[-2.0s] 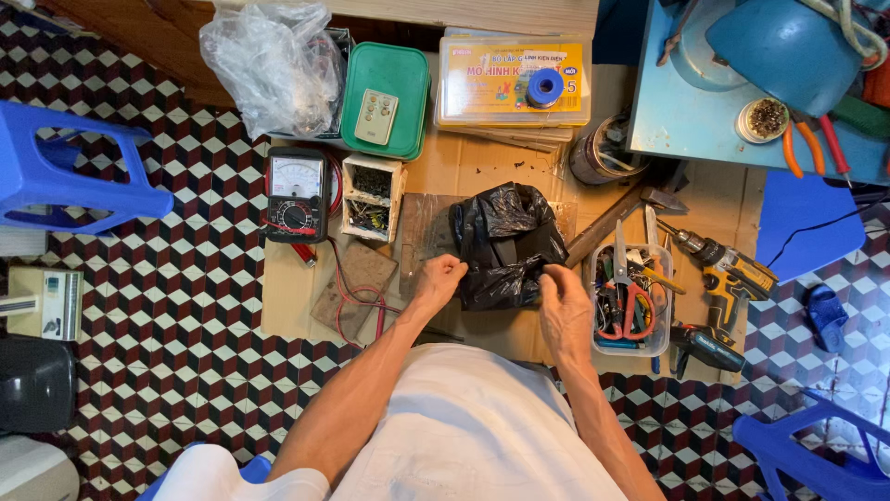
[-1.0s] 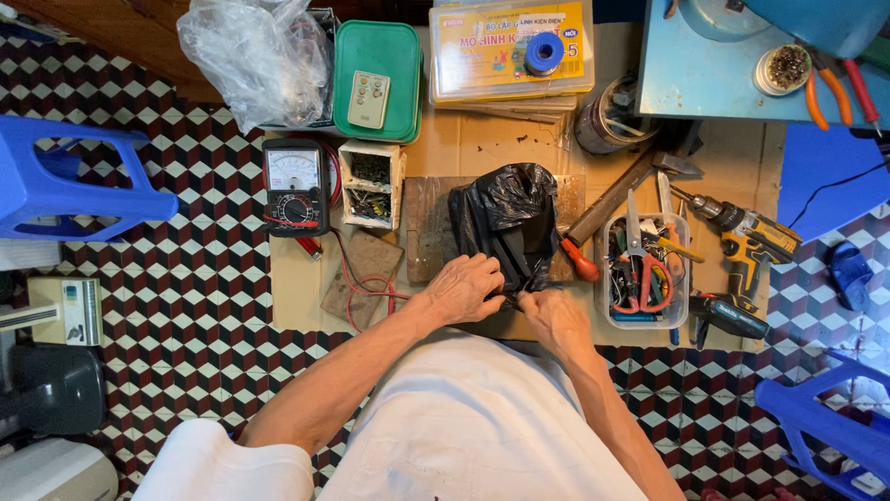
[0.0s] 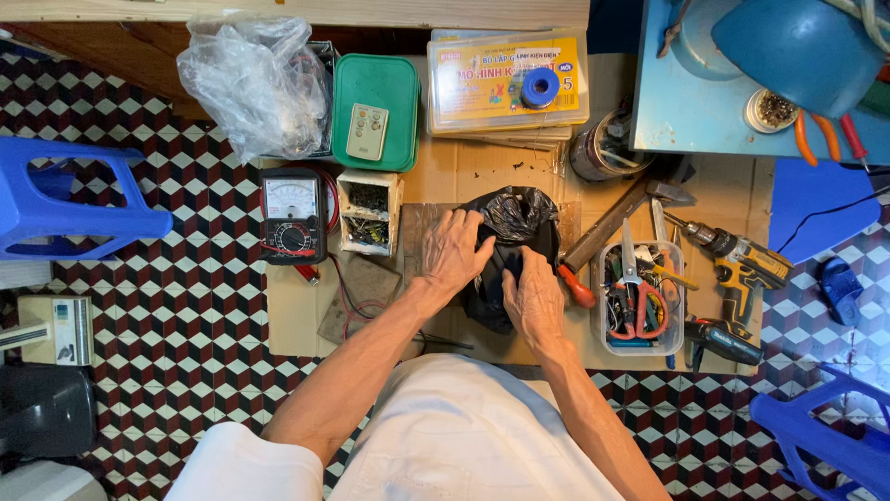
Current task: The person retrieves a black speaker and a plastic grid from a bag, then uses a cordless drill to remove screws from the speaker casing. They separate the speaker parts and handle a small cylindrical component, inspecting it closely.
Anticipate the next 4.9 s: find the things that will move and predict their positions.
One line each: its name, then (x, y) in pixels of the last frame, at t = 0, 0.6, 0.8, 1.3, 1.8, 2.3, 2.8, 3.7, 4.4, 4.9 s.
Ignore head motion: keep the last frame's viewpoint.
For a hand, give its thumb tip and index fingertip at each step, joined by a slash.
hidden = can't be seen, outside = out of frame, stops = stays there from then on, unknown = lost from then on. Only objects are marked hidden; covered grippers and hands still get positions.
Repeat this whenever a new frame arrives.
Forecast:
black plastic bag: (510, 250) (506, 244) (503, 246) (496, 261) (515, 265) (470, 262) (410, 242) (414, 234) stops
black speaker with wrapped wire: (506, 264) (501, 243) (499, 243) (507, 239) (533, 241) (573, 233) (581, 263) (608, 255) (573, 156) (649, 189)
left hand: (492, 239)/(476, 223) (473, 190)/(464, 204) (471, 199)/(464, 209) (473, 201)/(461, 201) (490, 203)/(490, 191) (443, 205)/(445, 213) (362, 202)/(336, 168) (589, 204)/(572, 187) (544, 149)/(475, 149) (603, 176)/(572, 153)
right hand: (506, 273)/(524, 246) (501, 267)/(530, 251) (499, 265)/(526, 246) (517, 276)/(539, 261) (548, 286)/(568, 263) (585, 271)/(577, 254) (600, 288)/(574, 287) (678, 257)/(648, 243) (678, 308)/(670, 286) (731, 212)/(707, 190)

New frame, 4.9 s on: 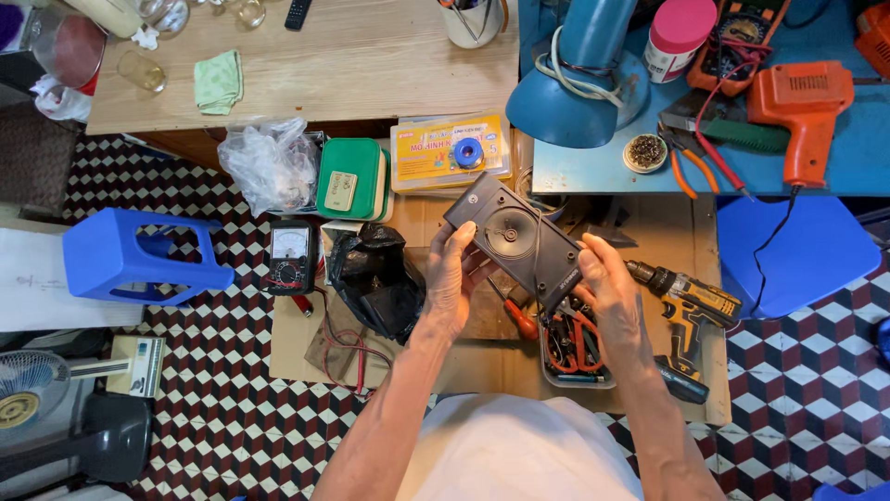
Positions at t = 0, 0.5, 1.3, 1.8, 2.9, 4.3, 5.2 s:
black speaker with wrapped wire: (516, 239) (522, 241) (511, 233) (511, 237) (478, 240) (409, 211) (409, 211)
black speaker with rear label: (394, 306) (394, 306) (394, 306) (394, 306) hidden (309, 266) (477, 252)
left hand: (469, 228)/(468, 215) (497, 237)/(475, 210) (509, 235)/(469, 207) (509, 238)/(469, 212) (403, 285)/(393, 271) (282, 307)/(271, 243) (474, 257)/(476, 245)
right hand: (590, 258)/(585, 242) (561, 268)/(563, 248) (553, 265)/(553, 246) (552, 268)/(552, 248) (513, 247)/(522, 235) (453, 277)/(446, 276) (519, 282)/(530, 263)

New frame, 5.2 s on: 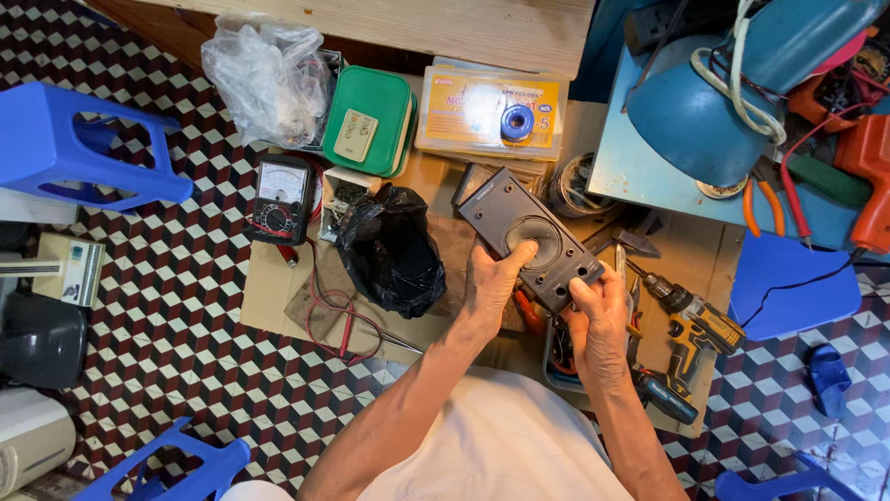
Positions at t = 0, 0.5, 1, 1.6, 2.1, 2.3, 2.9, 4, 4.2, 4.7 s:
black speaker with rear label: (531, 239) (527, 242) (528, 244) (527, 243) (522, 245) (523, 244) (527, 245) (533, 252) (532, 252) (523, 260)
left hand: (532, 247)/(532, 232) (529, 249)/(524, 231) (532, 249)/(520, 234) (545, 263)/(531, 246) (543, 258)/(521, 235) (532, 249)/(515, 233) (499, 234)/(504, 231) (495, 234)/(507, 222) (495, 235)/(507, 222) (499, 228)/(500, 222)
right hand: (578, 284)/(586, 261) (575, 287)/(582, 266) (575, 289)/(577, 269) (576, 291)/(576, 267) (570, 290)/(573, 265) (570, 288)/(573, 265) (575, 290)/(576, 262) (570, 301)/(576, 276) (568, 302)/(575, 277) (532, 312)/(561, 285)

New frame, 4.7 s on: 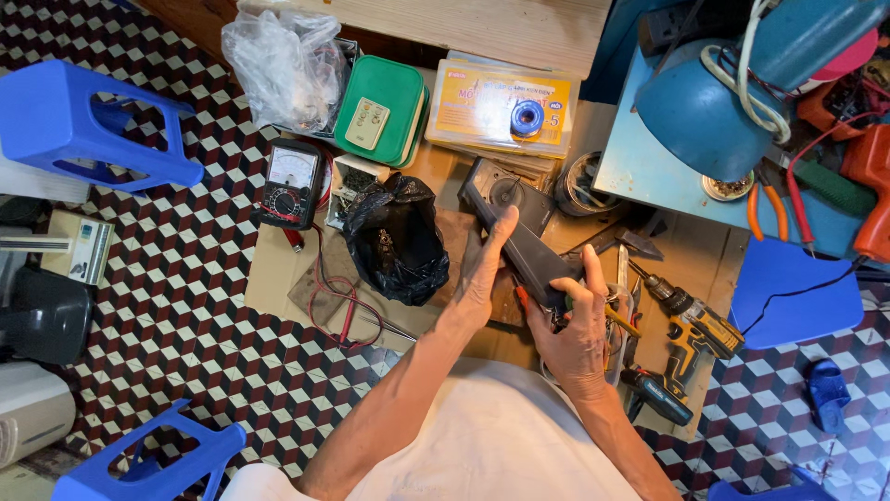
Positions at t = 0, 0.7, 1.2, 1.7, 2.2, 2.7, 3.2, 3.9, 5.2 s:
black speaker with rear label: (526, 253) (498, 251) (507, 269) (481, 238) (481, 239) (485, 241) (493, 243) (523, 295) (457, 264)
left hand: (504, 220)/(505, 215) (463, 215)/(503, 221) (459, 231)/(506, 242) (435, 207)/(503, 211) (437, 213)/(496, 212) (445, 217)/(500, 222) (460, 219)/(496, 226) (432, 273)/(433, 266) (385, 254)/(382, 242)
right hand: (532, 305)/(562, 279) (529, 305)/(553, 257) (534, 291)/(539, 257) (522, 310)/(521, 282) (520, 315)/(518, 283) (522, 315)/(519, 281) (525, 313)/(526, 288) (531, 328)/(566, 292) (445, 300)/(447, 265)

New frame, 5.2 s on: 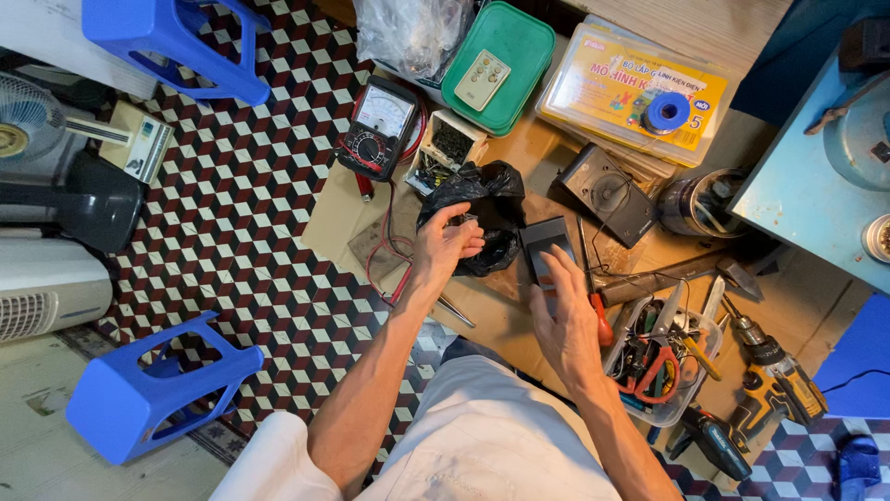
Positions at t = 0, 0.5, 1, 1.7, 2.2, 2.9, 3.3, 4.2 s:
black plastic bag: (474, 213) (474, 213) (474, 213) (472, 209) (484, 226) (485, 207) (481, 200) (481, 196)
small cylindrical metal component: (463, 221) (494, 244) (489, 232) (496, 265) (500, 286) hidden hidden hidden
left hand: (471, 225)/(468, 210) (484, 241)/(503, 225) (470, 224)/(495, 214) (447, 213)/(464, 190) (482, 242)/(469, 235) (491, 161)/(488, 164) (488, 173)/(490, 175) (488, 175)/(493, 177)
right hand: (536, 294)/(548, 258) (510, 240)/(502, 234) (505, 239)/(499, 235) (497, 270)/(504, 275) (515, 284)/(511, 281) (483, 262)/(481, 256) (490, 220)/(495, 212) (493, 243)/(528, 206)

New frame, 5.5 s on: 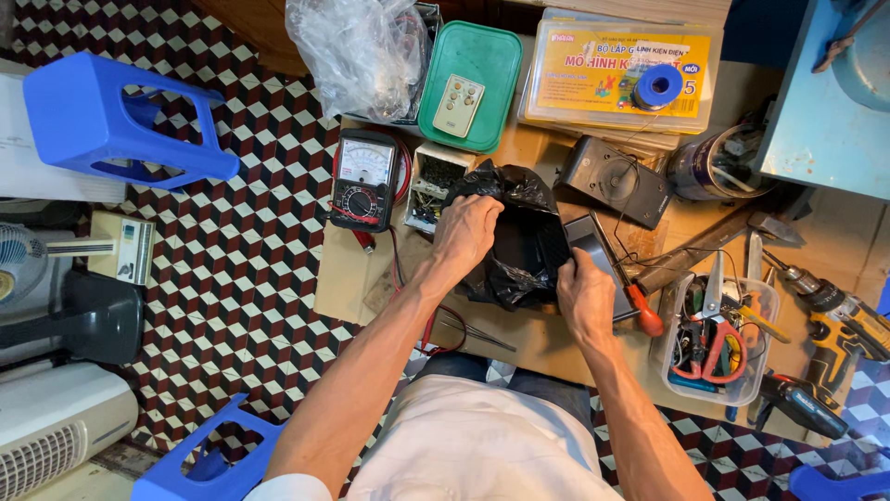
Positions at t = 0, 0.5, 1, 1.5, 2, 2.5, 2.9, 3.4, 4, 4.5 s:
black plastic speaker grille: (553, 248) (556, 251) (555, 250) (567, 257) (581, 284) (590, 300) (701, 297) (822, 277) (777, 258) (766, 241)
black plastic speaker grille: hidden hidden hidden hidden (503, 259) (554, 283) (691, 313) hidden hidden (725, 241)
left hand: (497, 209)/(499, 207) (508, 251)/(496, 252) (518, 249)/(496, 223) (497, 253)/(490, 239) (478, 254)/(484, 245) (533, 301)/(539, 291) (664, 327)/(665, 316) (807, 363)/(828, 328) (732, 266)/(719, 249) (709, 261)/(695, 248)
right hand: (568, 262)/(572, 249) (581, 268)/(575, 259) (582, 268)/(573, 260) (586, 269)/(585, 258) (623, 312)/(620, 292) (616, 343)/(616, 323) (674, 352)/(661, 323) (828, 294)/(802, 278) (801, 269)/(768, 251) (802, 263)/(780, 239)

